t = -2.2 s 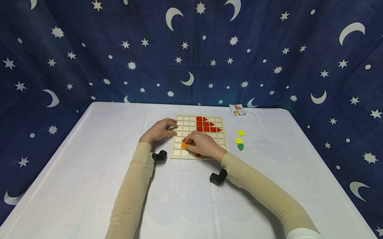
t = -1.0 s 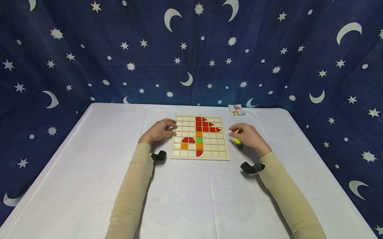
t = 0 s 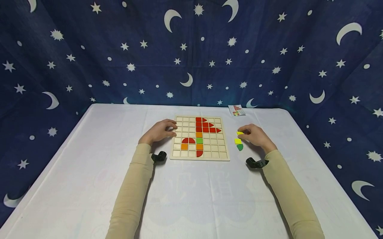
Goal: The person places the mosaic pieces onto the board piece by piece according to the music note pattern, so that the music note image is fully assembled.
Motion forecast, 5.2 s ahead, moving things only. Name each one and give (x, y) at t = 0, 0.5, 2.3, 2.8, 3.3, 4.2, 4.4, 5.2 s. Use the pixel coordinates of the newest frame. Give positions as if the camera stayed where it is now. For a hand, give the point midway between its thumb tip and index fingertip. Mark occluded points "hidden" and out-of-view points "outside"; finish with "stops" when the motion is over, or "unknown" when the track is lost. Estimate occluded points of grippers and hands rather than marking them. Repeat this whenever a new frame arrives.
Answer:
yellow square mosaic piece: (241, 133) (240, 134) (199, 143) (192, 147) stops
right hand: (241, 134) (241, 134) (199, 144) (193, 148) (193, 148) (209, 143) (223, 141) (239, 141)

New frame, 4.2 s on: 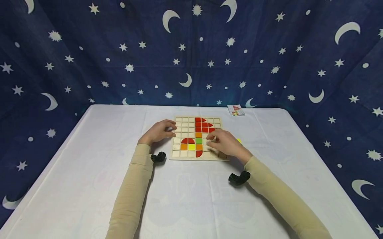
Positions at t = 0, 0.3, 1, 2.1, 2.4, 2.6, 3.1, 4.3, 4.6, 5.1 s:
yellow square mosaic piece: (239, 141) (239, 141) (237, 140) (236, 138) (235, 137) (234, 136) (216, 140) (191, 154) stops
right hand: (209, 143) (222, 141) (238, 141) (238, 139) (237, 138) (235, 137) (217, 142) (193, 155) (195, 155) (231, 146)

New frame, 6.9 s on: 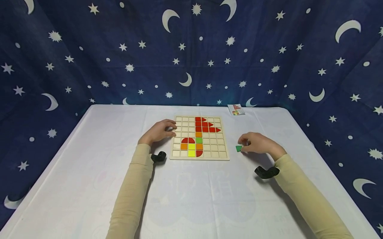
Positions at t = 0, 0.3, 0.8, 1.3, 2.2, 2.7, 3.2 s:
green quarter-circle mosaic piece: (239, 148) (239, 147) (239, 143) (234, 147) (224, 142) (191, 151) (184, 153)
right hand: (242, 147) (241, 149) (240, 145) (237, 148) (225, 145) (192, 154) (184, 155)

